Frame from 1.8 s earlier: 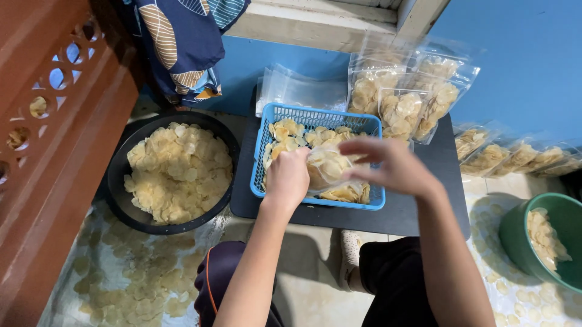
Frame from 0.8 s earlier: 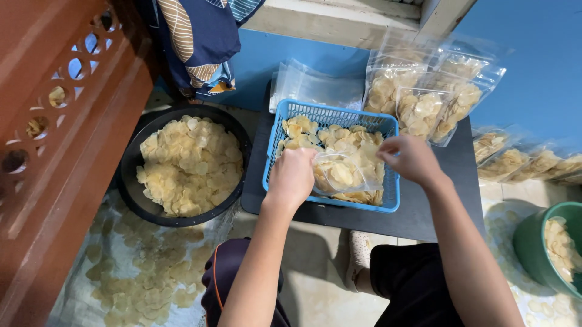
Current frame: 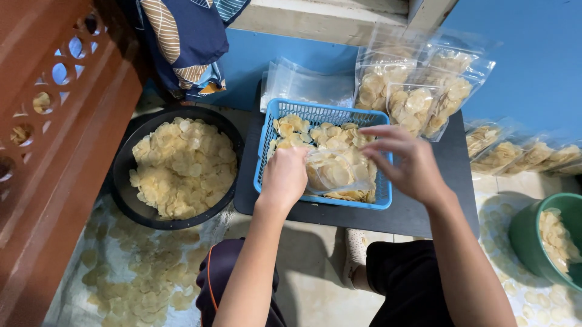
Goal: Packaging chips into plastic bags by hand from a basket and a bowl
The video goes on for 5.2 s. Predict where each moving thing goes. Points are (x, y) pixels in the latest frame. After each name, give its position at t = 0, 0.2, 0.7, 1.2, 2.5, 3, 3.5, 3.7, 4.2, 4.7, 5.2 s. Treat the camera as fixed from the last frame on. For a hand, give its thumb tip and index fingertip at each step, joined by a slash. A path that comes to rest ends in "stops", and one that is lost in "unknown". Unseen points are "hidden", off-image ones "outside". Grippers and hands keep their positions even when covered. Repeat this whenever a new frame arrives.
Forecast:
clear zip bag of chips: (335, 173) (332, 173) (332, 175) (331, 175) (331, 172) (329, 173) (328, 170) (326, 171) stops
right hand: (364, 153)/(364, 153) (382, 137)/(380, 134) (366, 166)/(365, 165) (371, 160)/(356, 149) (357, 164)/(350, 154) (349, 169)/(341, 167) (327, 204)/(319, 181) (336, 195)/(340, 179) (329, 193)/(333, 174) (330, 198)/(324, 175) (330, 194)/(327, 169)

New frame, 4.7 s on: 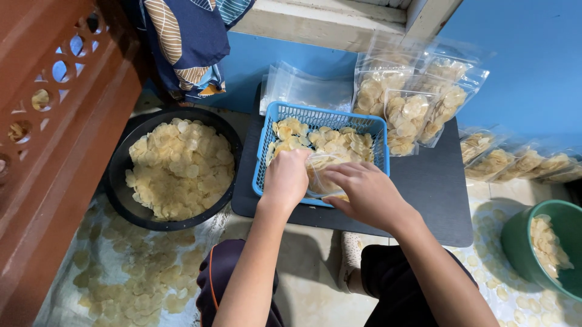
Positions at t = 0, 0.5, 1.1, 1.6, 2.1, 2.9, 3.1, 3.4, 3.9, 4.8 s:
left hand: (299, 161)/(311, 156) (301, 162)/(313, 158) (301, 161)/(314, 160) (303, 160)/(314, 156) (305, 159)/(324, 153) stops
right hand: (331, 200)/(326, 177) (331, 196)/(329, 171) (327, 201)/(317, 168) (329, 199)/(318, 175) (333, 194)/(335, 183) (334, 195)/(327, 165) (331, 198)/(324, 163) (331, 198)/(323, 170) stops

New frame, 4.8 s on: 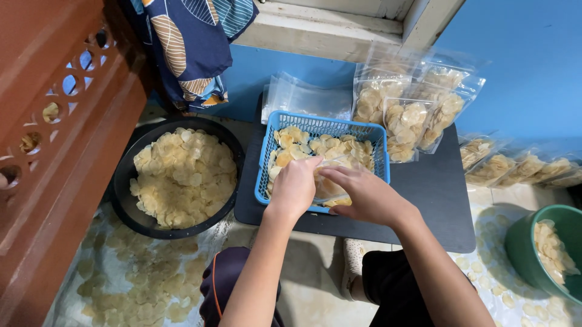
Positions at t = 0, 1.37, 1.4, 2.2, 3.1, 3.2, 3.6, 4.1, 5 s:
right hand: (335, 211)/(321, 175) (367, 173)/(364, 171) (367, 172)/(365, 170) (349, 178)/(341, 172) (322, 203)/(325, 166) (322, 201)/(325, 172) (338, 205)/(331, 184) (362, 173)/(360, 171) (374, 156)/(372, 146)

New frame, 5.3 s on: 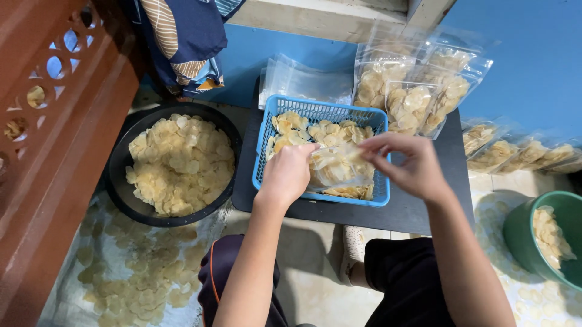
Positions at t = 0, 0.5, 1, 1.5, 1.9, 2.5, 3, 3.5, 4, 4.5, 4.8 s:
clear zip bag of chips: (337, 168) (348, 168) (356, 181) (378, 171) (390, 159) (349, 194) (365, 237) (365, 235) (366, 231) (374, 238) (374, 239)
left hand: (303, 154)/(321, 148) (321, 154)/(336, 149) (341, 124)/(351, 124) (373, 209)/(360, 173) (347, 174)/(333, 145) (310, 226)/(311, 201) (311, 245)/(314, 214) (317, 242)/(321, 210) (322, 244)/(327, 216) (327, 252)/(334, 218) (326, 255)/(335, 219)
right hand: (362, 157)/(360, 145) (395, 142)/(384, 118) (391, 149)/(376, 118) (446, 123)/(424, 121) (476, 126)/(467, 124) (496, 181)/(497, 167) (432, 262)/(427, 257) (406, 240)/(393, 224) (399, 234)/(391, 217) (428, 262)/(423, 242) (436, 250)/(415, 221)

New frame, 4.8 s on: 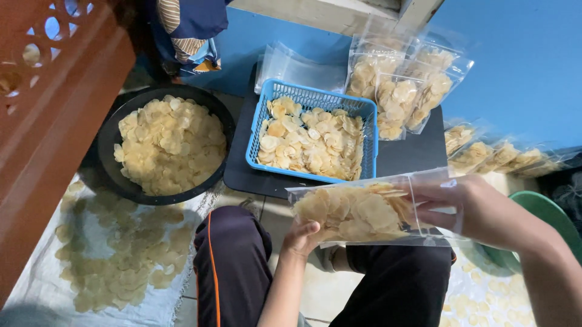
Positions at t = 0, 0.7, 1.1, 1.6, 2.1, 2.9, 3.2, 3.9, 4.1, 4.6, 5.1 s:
clear zip bag of chips: (364, 212) (366, 212) (362, 180) (368, 175) (354, 181) (352, 186) stops
left hand: (317, 229)/(327, 198) (321, 229)/(329, 202) (316, 213)/(328, 194) (359, 192)/(317, 142) (370, 189)/(368, 149) (371, 189)/(363, 169) (371, 193)/(366, 165) (370, 181)/(366, 155) (370, 186)/(368, 161) (371, 193)/(367, 156) (367, 200)/(366, 158)
right hand: (420, 217)/(403, 192) (429, 223)/(414, 203) (420, 196)/(432, 134) (416, 155)/(392, 155) (386, 174)/(385, 147) (381, 187)/(356, 172) (384, 195)/(355, 167) (381, 167)/(381, 155) (381, 179)/(376, 171) (389, 197)/(378, 163) (384, 188)/(376, 155)

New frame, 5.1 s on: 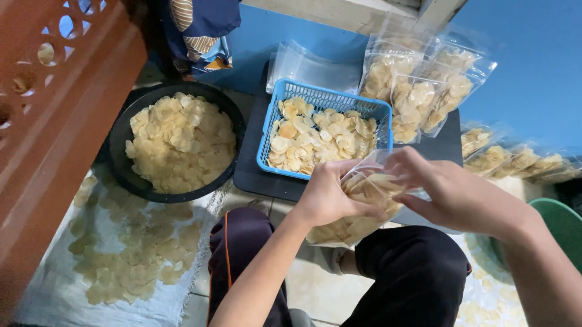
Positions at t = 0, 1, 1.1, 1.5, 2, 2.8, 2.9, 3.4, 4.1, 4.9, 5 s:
clear zip bag of chips: (364, 200) (364, 212) (366, 204) (372, 173) (364, 175) (369, 179) (385, 168) (383, 163) (372, 178) (358, 186) (361, 185)
left hand: (383, 213)/(383, 169) (373, 173)/(385, 170) (369, 169)/(380, 168) (338, 143)/(361, 139) (370, 174)/(363, 153) (335, 174)/(377, 149) (292, 156)/(331, 98) (382, 191)/(377, 122) (339, 154)/(353, 158) (365, 170)/(374, 161) (365, 169)/(372, 160)
right hand: (401, 201)/(393, 166) (404, 228)/(385, 208) (406, 223)/(387, 186) (383, 177)/(398, 145) (373, 169)/(379, 165) (412, 173)/(387, 161) (450, 166)/(419, 146) (433, 158)/(407, 141) (410, 180)/(397, 144) (369, 227)/(361, 193) (374, 222)/(371, 189)

